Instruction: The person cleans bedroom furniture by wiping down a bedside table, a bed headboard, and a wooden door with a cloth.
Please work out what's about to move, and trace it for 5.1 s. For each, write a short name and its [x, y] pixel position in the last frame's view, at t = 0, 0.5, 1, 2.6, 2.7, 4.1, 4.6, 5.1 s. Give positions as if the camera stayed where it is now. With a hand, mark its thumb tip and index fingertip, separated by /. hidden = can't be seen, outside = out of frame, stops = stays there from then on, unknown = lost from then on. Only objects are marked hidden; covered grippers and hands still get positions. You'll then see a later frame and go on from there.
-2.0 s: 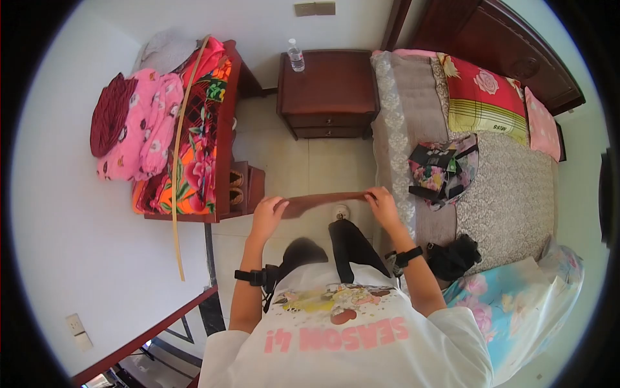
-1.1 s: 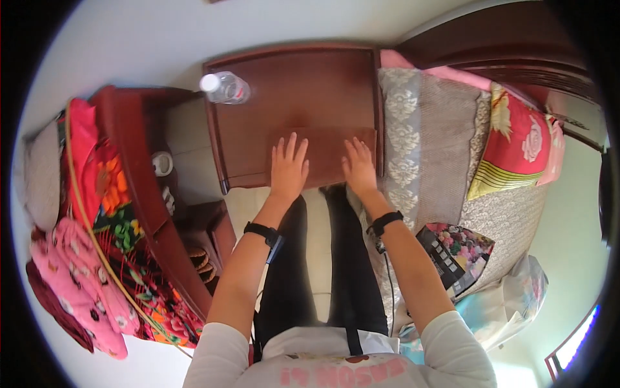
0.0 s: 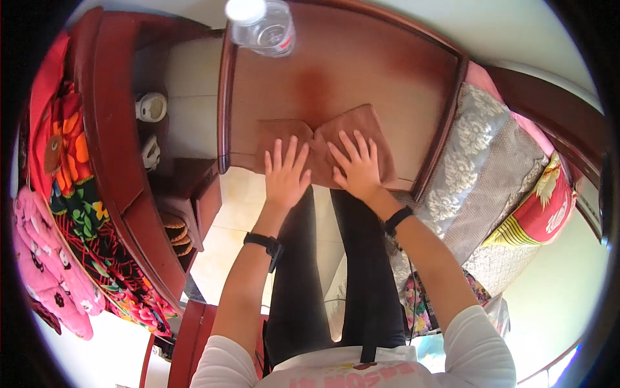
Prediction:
brown cleaning cloth: [321, 151] [294, 143] [383, 114] [361, 144] [355, 154] [359, 145] [383, 182] hidden
left hand: [307, 171]/[305, 146] [286, 160]/[274, 135] [370, 108]/[381, 82] [344, 150]/[355, 124] [339, 163]/[350, 138] [344, 150]/[355, 125] [375, 186]/[397, 175] unknown
right hand: [336, 167]/[330, 143] [301, 157]/[296, 133] [397, 115]/[411, 90] [375, 151]/[386, 126] [368, 164]/[376, 140] [371, 154]/[376, 132] [372, 201]/[376, 190] unknown

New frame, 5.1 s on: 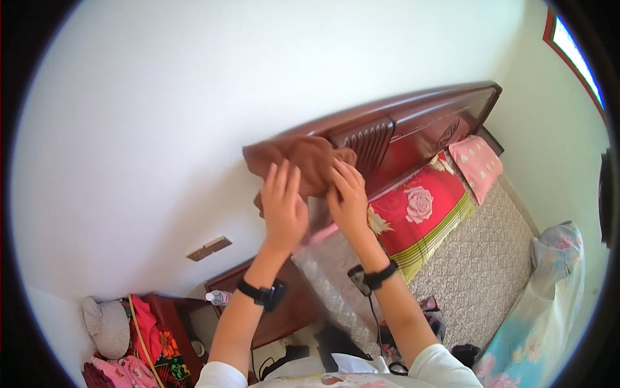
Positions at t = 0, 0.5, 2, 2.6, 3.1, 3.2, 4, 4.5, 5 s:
brown cleaning cloth: [308, 165] [348, 126] [252, 304] outside hidden hidden hidden hidden hidden
left hand: [303, 196]/[300, 171] [352, 141]/[341, 115] [268, 327]/[257, 314] outside unknown
right hand: [337, 188]/[332, 170] [354, 144]/[357, 126] [266, 305]/[246, 292] outside unknown

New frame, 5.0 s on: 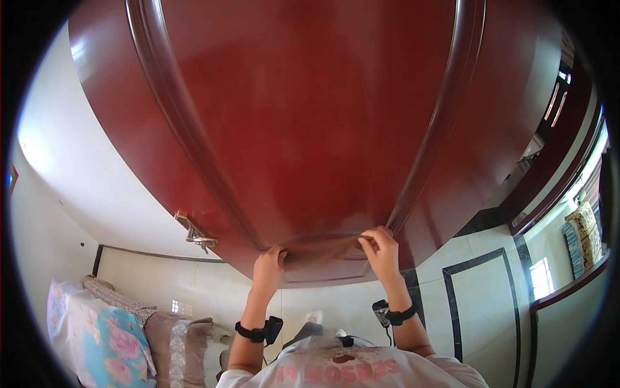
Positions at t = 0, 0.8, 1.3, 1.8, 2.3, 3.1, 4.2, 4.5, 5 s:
brown cleaning cloth: [322, 254] [326, 212] [308, 205] [311, 209] [281, 130] [280, 116] [277, 132] [270, 189] [247, 195]
left hand: [282, 253]/[282, 251] [281, 213]/[285, 208] [253, 195]/[251, 189] [258, 208]/[255, 203] [193, 113]/[194, 99] [259, 107]/[228, 82] [260, 127]/[238, 95] [261, 187]/[245, 165] [244, 196]/[220, 179]
right hand: [364, 239]/[367, 236] [369, 168]/[370, 164] [362, 169]/[367, 166] [368, 169]/[371, 165] [371, 86]/[376, 75] [326, 109]/[321, 88] [304, 123]/[300, 94] [286, 187]/[273, 170] [261, 187]/[243, 169]

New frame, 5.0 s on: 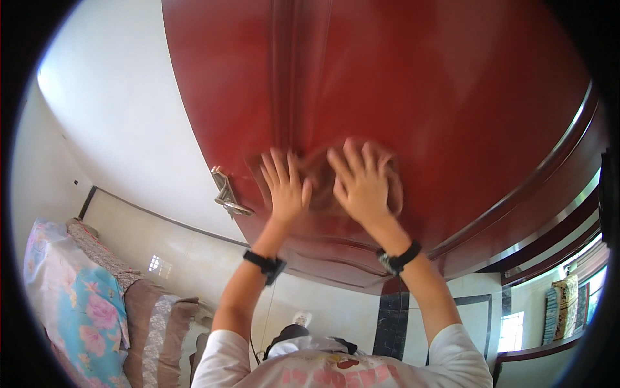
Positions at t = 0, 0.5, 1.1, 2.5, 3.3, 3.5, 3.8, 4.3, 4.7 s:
brown cleaning cloth: [324, 180] [316, 168] [384, 169] [497, 209] [496, 223] [445, 249] [454, 250] [476, 235] [414, 269]
left hand: [312, 180]/[291, 152] [319, 176]/[309, 151] [379, 174]/[378, 146] [497, 203]/[511, 182] [494, 216]/[509, 197] [438, 246]/[450, 235] [447, 243]/[462, 228] [473, 231]/[486, 216] [402, 266]/[411, 261]
right hand: [346, 178]/[336, 151] [320, 170]/[314, 142] [398, 171]/[399, 142] [498, 206]/[509, 189] [497, 222]/[513, 211] [451, 251]/[460, 240] [462, 249]/[472, 235] [478, 235]/[493, 226] [421, 272]/[429, 264]

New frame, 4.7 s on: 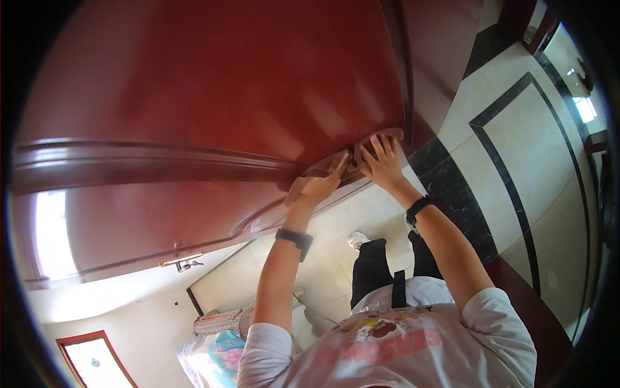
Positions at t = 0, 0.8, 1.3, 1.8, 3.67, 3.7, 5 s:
brown cleaning cloth: [347, 167] [301, 114] [334, 117] [350, 104] hidden hidden hidden
left hand: [330, 176]/[338, 160] [271, 123]/[238, 95] [334, 127]/[311, 98] [345, 105]/[336, 83] unknown
right hand: [361, 160]/[358, 146] [357, 89]/[353, 55] [350, 93]/[365, 43] [362, 90]/[355, 52] unknown

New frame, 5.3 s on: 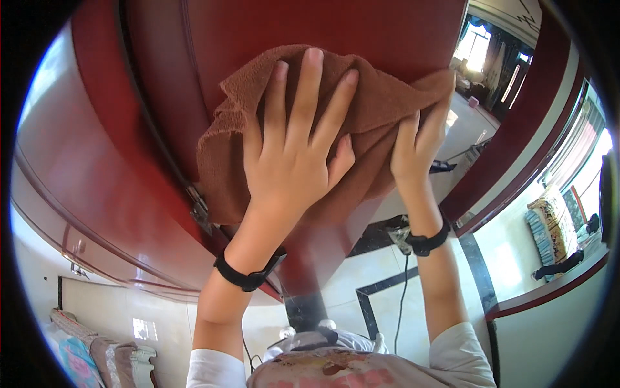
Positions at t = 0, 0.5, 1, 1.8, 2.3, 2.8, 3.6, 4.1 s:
brown cleaning cloth: [329, 136] [327, 236] [318, 243] [334, 234] [339, 218] [332, 247] [338, 241] [343, 240]
left hand: [342, 129]/[350, 76] [325, 232]/[342, 214] [328, 240]/[340, 224] [334, 237]/[327, 210] [310, 210]/[323, 189] [305, 247]/[320, 228] [305, 240]/[325, 223] [310, 241]/[338, 226]
right hand: [408, 107]/[451, 81] [362, 220]/[374, 199] [355, 232]/[353, 220] [343, 241]/[351, 218] [355, 227]/[362, 203] [357, 240]/[361, 231] [361, 230]/[367, 225] [365, 232]/[370, 225]

